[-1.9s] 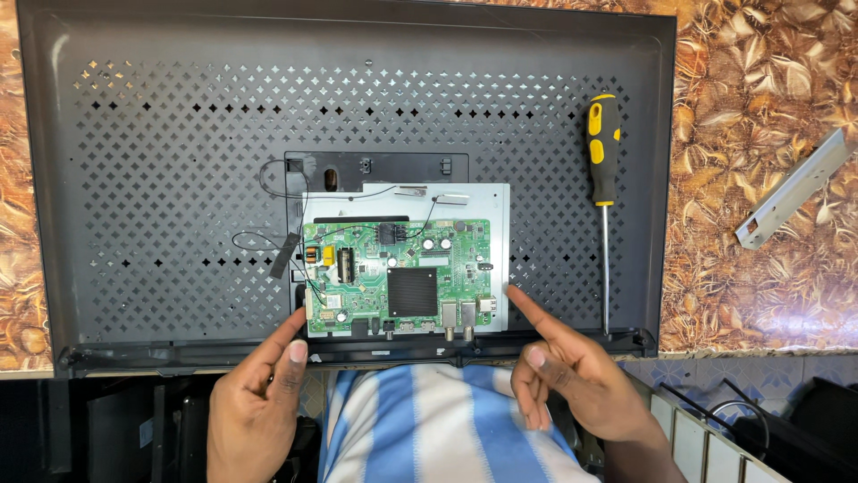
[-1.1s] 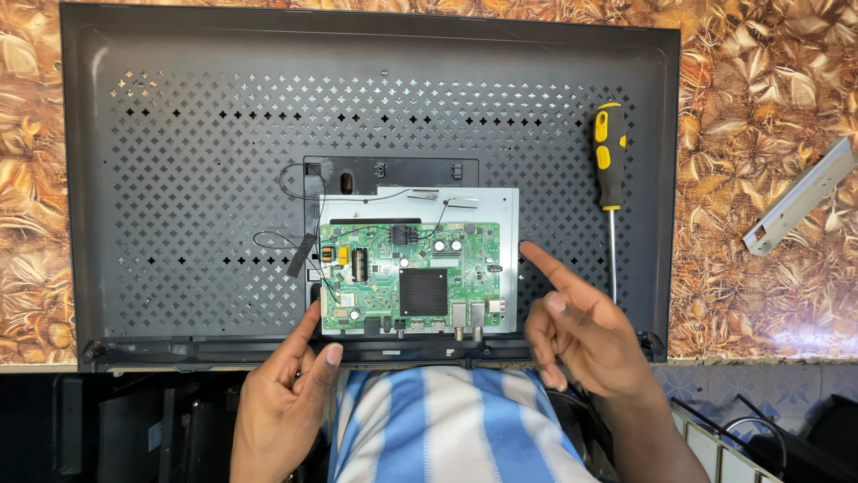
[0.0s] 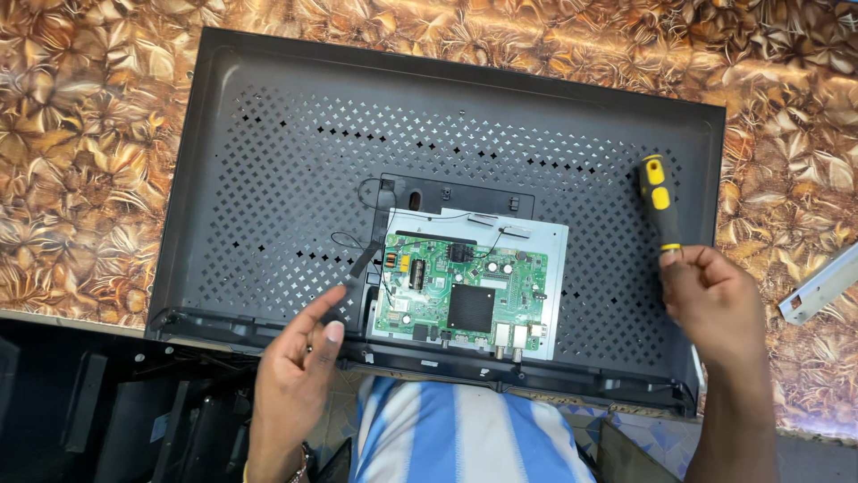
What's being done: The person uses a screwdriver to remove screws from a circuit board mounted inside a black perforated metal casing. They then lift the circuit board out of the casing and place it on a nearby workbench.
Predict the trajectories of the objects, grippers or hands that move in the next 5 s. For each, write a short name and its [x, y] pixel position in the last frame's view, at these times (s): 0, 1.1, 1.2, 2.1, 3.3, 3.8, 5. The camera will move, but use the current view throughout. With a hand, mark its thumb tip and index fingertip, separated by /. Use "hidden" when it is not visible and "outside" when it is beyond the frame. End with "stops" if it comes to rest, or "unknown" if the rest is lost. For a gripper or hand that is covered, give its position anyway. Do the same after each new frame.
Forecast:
yellow and black screwdriver: [666, 228] [461, 188] [465, 193] [455, 199] [445, 199] [455, 175] [653, 158]
left hand: [340, 327]/[343, 290] [473, 240]/[475, 216] [469, 242]/[468, 222] [463, 238]/[480, 179] [442, 207]/[472, 188] [452, 204]/[436, 179] [422, 192]/[447, 217]
right hand: [673, 258]/[674, 273] [467, 206]/[465, 210] [468, 210]/[461, 211] [439, 203]/[446, 234] [475, 194]/[438, 90] [439, 201]/[438, 208] [541, 202]/[529, 204]

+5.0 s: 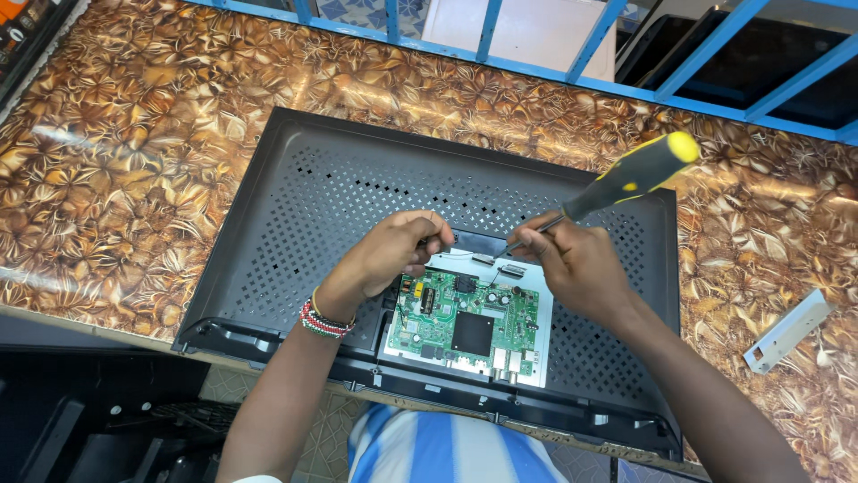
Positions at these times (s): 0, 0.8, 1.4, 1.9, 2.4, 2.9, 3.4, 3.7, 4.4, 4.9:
yellow and black screwdriver: [599, 195] [549, 205] [547, 206] [535, 225] [543, 225] [550, 225] [556, 223] [560, 217] [558, 210] [547, 208]
left hand: [436, 223]/[454, 242] [535, 231]/[553, 200] [531, 224]/[553, 224] [535, 242]/[521, 223] [542, 260]/[561, 224] [578, 259]/[529, 228] [537, 245]/[535, 238] [539, 243]/[554, 242] [538, 230]/[551, 224] [531, 230]/[546, 221]
right hand: [526, 231]/[517, 236] [526, 246]/[530, 267] [509, 243]/[538, 266] [516, 260]/[514, 265] [526, 256]/[538, 281] [569, 217]/[600, 205] [552, 222]/[573, 171] [628, 197]/[569, 200] [585, 188]/[558, 163] [569, 184]/[543, 159]

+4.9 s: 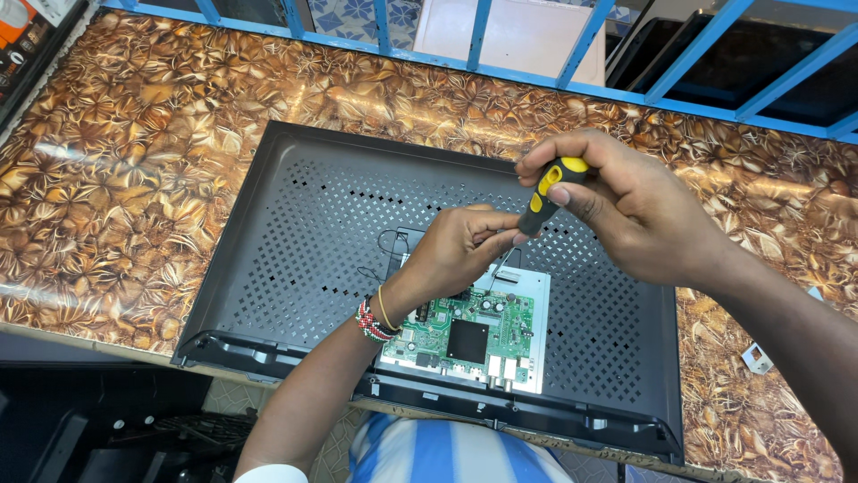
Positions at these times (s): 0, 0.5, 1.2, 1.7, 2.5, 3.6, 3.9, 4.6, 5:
yellow and black screwdriver: [536, 215] [529, 210] [520, 208] [518, 208] [515, 224] [562, 238] [540, 233] [707, 198] [633, 281]
left hand: [523, 236]/[538, 227] [518, 232]/[528, 231] [510, 230]/[524, 229] [507, 232]/[522, 231] [522, 249]/[501, 248] [541, 262]/[545, 238] [519, 259]/[513, 246] [451, 313]/[439, 351] [337, 342]/[354, 339]
right hand: [554, 191]/[529, 167] [537, 190]/[509, 161] [523, 183]/[497, 158] [520, 184]/[495, 156] [500, 210]/[560, 189] [530, 270]/[529, 287] [517, 262]/[515, 287] [640, 268]/[609, 257] [629, 327]/[632, 322]

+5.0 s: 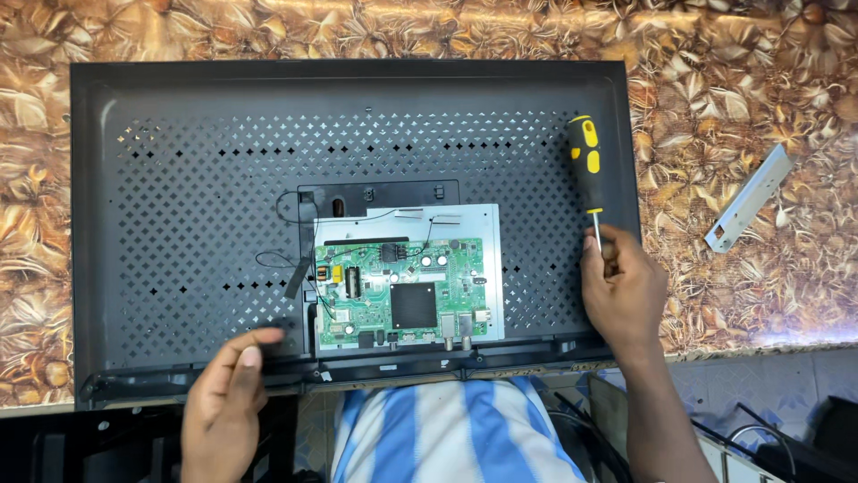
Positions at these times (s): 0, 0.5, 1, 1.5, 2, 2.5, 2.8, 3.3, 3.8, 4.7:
yellow and black screwdriver: [590, 188] [509, 209] stops
green circuit board: [401, 293] [399, 294] [413, 297] [424, 296] [418, 304] [414, 294] [413, 298] [400, 298] [396, 299] [392, 297]
left hand: [253, 351]/[278, 335] [325, 346]/[310, 308] [330, 342]/[328, 324] [352, 342]/[345, 344] [339, 334]/[335, 360] [333, 329]/[326, 325] [326, 331]/[325, 331] [316, 322]/[312, 335] [313, 322]/[307, 334] [311, 323]/[304, 335]
right hand: [590, 241]/[593, 233] [505, 293]/[512, 261] [500, 290]/[500, 279] [504, 292]/[503, 262] [505, 296]/[500, 262] [498, 304]/[505, 254] [501, 303]/[507, 255] [480, 313]/[485, 263] [469, 319]/[478, 262] [484, 310]/[483, 277]

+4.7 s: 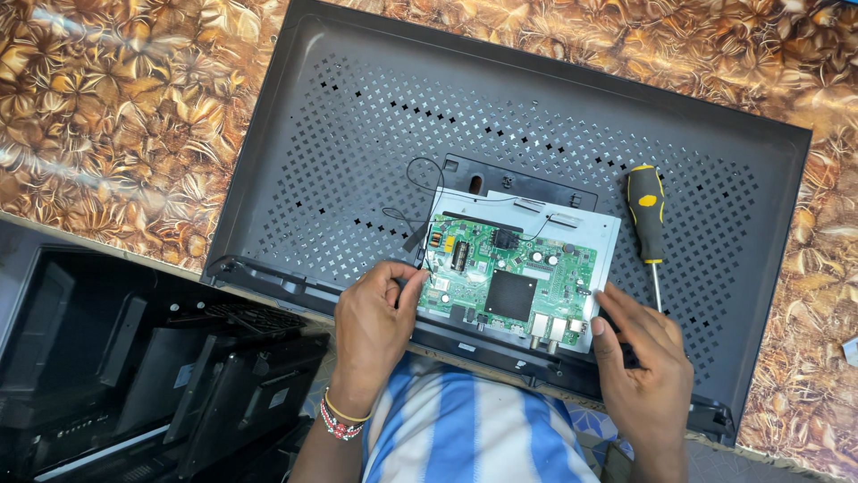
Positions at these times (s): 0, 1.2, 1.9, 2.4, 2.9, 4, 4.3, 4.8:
yellow and black screwdriver: [650, 239] [779, 394] [756, 416] [744, 443] [733, 380] [727, 339] stops
small metal screw: hidden hidden [512, 338] [508, 338] [519, 299] [529, 267] stops
left hand: [423, 276]/[412, 285] [480, 327]/[523, 297] [510, 338]/[525, 327] [502, 333]/[513, 327] [484, 344]/[502, 322] [430, 319]/[448, 219] stops
right hand: [596, 324]/[600, 294] [659, 369]/[626, 356] [632, 372]/[597, 360] [627, 385]/[598, 368] [634, 340]/[608, 326] [641, 299]/[618, 290] stops

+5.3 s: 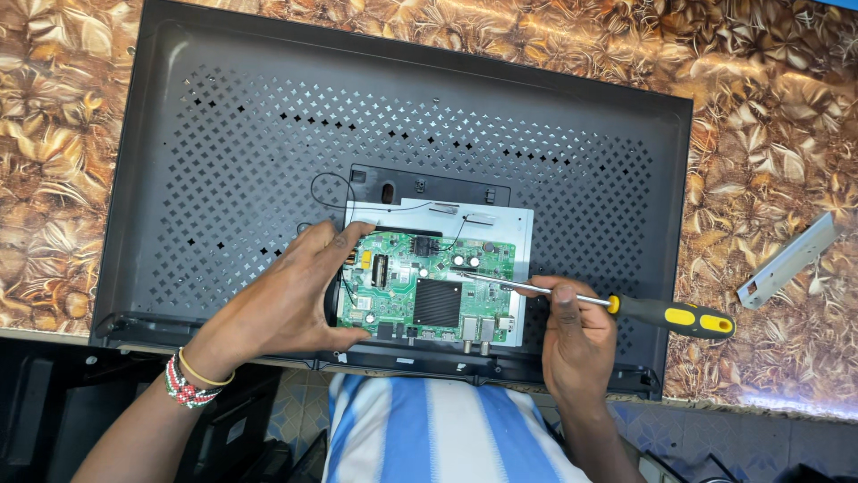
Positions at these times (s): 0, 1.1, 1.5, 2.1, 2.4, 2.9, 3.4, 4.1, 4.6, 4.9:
yellow and black screwdriver: [642, 310] [564, 236] [575, 237] [548, 241] [555, 258] [509, 247] [484, 242] [478, 243] [481, 238] [491, 233]
left hand: [364, 343]/[370, 224] [365, 345]/[370, 231] [365, 344]/[370, 229] [367, 344]/[371, 229] [367, 351]/[371, 228] [395, 240]/[391, 230] [471, 272]/[476, 261] [466, 277]/[489, 265] [463, 262]/[436, 278] [466, 266]/[443, 284]
right hand: [565, 290]/[540, 284] [488, 256]/[480, 249] [489, 255]/[482, 246] [478, 256]/[476, 249] [484, 266]/[473, 257] [464, 258]/[460, 253] [484, 273]/[483, 207] [451, 301]/[570, 250] [432, 287]/[594, 243] [482, 288]/[604, 249]

